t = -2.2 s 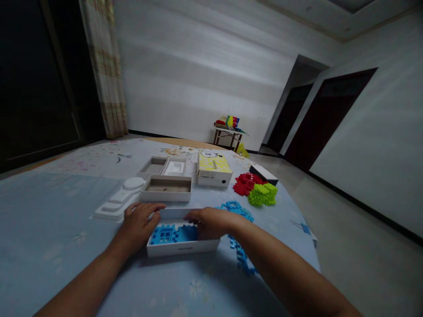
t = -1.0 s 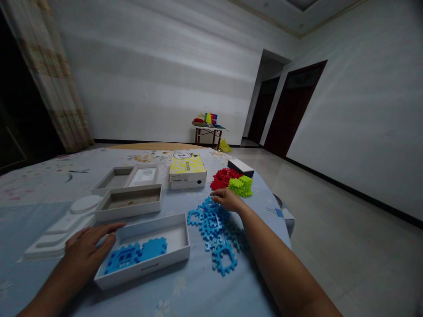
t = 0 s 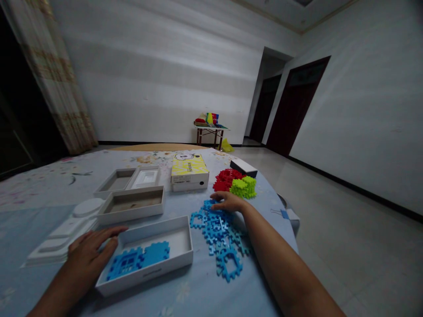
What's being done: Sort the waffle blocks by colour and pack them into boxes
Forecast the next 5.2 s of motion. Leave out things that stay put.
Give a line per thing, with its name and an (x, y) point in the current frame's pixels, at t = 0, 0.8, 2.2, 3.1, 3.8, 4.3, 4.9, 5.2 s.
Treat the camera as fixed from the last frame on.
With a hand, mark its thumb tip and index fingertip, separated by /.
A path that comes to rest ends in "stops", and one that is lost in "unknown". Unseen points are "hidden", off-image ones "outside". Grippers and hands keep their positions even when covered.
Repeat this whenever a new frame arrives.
small stack of blue waffle blocks: (211, 207) (215, 212) (209, 223) (131, 257) (113, 271) (107, 276) (112, 263) (112, 263)
left hand: (116, 238)/(126, 231) (116, 237)/(126, 230) (119, 240)/(127, 231) (116, 238)/(129, 230) (124, 240)/(130, 232) (124, 241)/(129, 232) (117, 239)/(125, 232) (115, 237)/(120, 229)
right hand: (212, 209)/(210, 198) (218, 220)/(214, 205) (213, 235)/(208, 213) (142, 274)/(134, 237) (140, 257)/(136, 235) (145, 258)/(128, 252) (181, 263)/(170, 220) (191, 230)/(190, 204)

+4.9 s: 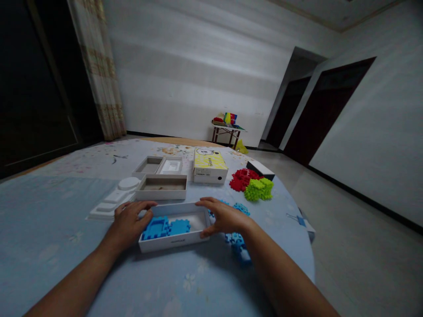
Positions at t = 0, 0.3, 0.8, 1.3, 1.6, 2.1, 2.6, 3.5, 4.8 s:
open white rectangular box: (174, 226) (173, 222) (171, 222) (171, 222) (171, 222) (171, 222) (167, 222) (161, 223) (162, 223)
bunch of blue waffle blocks: (238, 236) (238, 236) (238, 228) (220, 208) (220, 209) (218, 208) (221, 207) (217, 212) (217, 212)
left hand: (152, 211)/(156, 206) (150, 209)/(152, 204) (148, 207)/(151, 203) (148, 208)/(151, 203) (148, 208)/(151, 204) (147, 209)/(149, 204) (145, 209)/(146, 204) (137, 205)/(139, 202) (134, 205)/(141, 203)
right hand: (202, 240)/(194, 203) (212, 214)/(211, 193) (237, 269)/(234, 218) (212, 223)/(218, 197) (222, 197)/(224, 186) (215, 199)/(220, 186) (223, 232)/(224, 195) (226, 207)/(223, 196) (234, 220)/(229, 201)

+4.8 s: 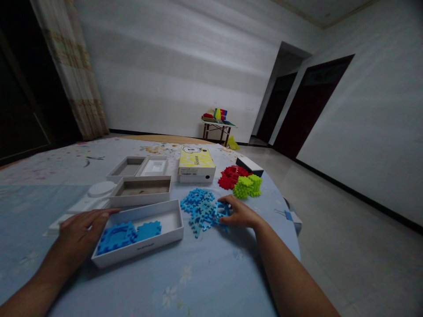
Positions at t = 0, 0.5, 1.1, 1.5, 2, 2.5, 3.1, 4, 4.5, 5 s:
small stack of blue waffle blocks: (222, 211) (213, 209) (209, 214) (199, 205) (149, 224) (146, 229) stops
bunch of blue waffle blocks: (203, 214) (203, 214) (203, 214) (203, 214) (203, 214) (203, 214) (203, 214) (192, 226) (205, 224) (210, 228)
right hand: (222, 222)/(217, 202) (212, 219)/(208, 200) (210, 226)/(203, 205) (200, 217)/(197, 194) (147, 241)/(144, 213) (154, 228)/(143, 214) (164, 227)/(149, 218) (190, 231)/(185, 211) (212, 228)/(207, 220) (191, 205)/(191, 190)

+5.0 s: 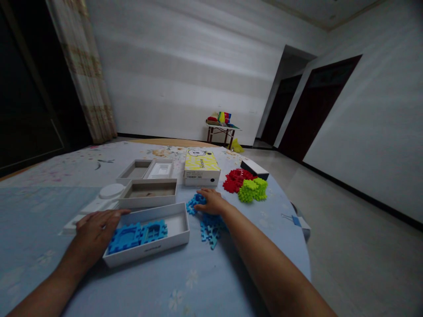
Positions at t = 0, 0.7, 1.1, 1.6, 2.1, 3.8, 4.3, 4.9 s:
small stack of blue waffle blocks: (200, 203) (202, 207) (203, 203) (197, 210) (214, 206) (198, 210) (196, 211) (195, 213)
right hand: (196, 208)/(197, 193) (205, 217)/(199, 197) (206, 212)/(200, 194) (198, 221)/(193, 202) (220, 216)/(208, 203) (200, 217)/(196, 202) (197, 221)/(193, 205) (197, 228)/(191, 202)

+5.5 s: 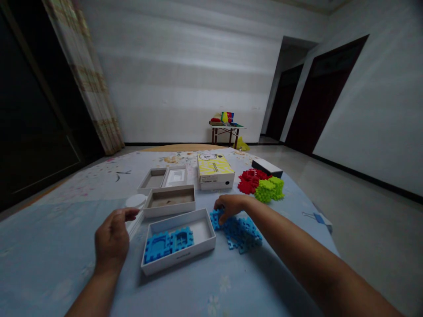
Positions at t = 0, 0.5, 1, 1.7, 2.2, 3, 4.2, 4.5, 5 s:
small stack of blue waffle blocks: (218, 217) (219, 210) (218, 210) (216, 202) (202, 222) (201, 226) stops
left hand: (124, 212)/(138, 213) (125, 214)/(139, 214) (125, 214)/(139, 214) (123, 213)/(137, 215) (124, 213)/(139, 216) (167, 222)/(163, 223) (172, 230)/(166, 227) stops
right hand: (222, 227)/(214, 213) (222, 218)/(216, 205) (221, 217)/(216, 207) (217, 207)/(215, 199) (202, 227)/(200, 215) (199, 231)/(196, 215) (202, 235)/(197, 221) (201, 228)/(198, 221) (200, 232)/(196, 220)

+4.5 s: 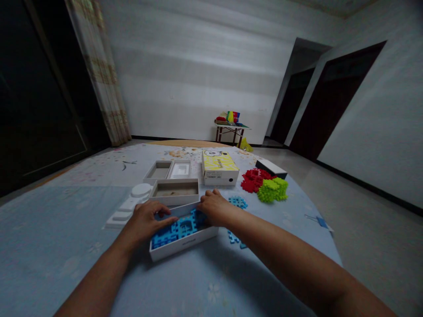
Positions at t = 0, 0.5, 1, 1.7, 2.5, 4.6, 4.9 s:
bunch of blue waffle blocks: (237, 238) (237, 238) (237, 238) (237, 238) (248, 223) (246, 196) (244, 198)
right hand: (204, 220)/(201, 213) (203, 224)/(199, 212) (204, 226)/(196, 213) (201, 218)/(195, 207) (236, 230)/(231, 213) (243, 208)/(238, 190) (243, 211)/(236, 195)

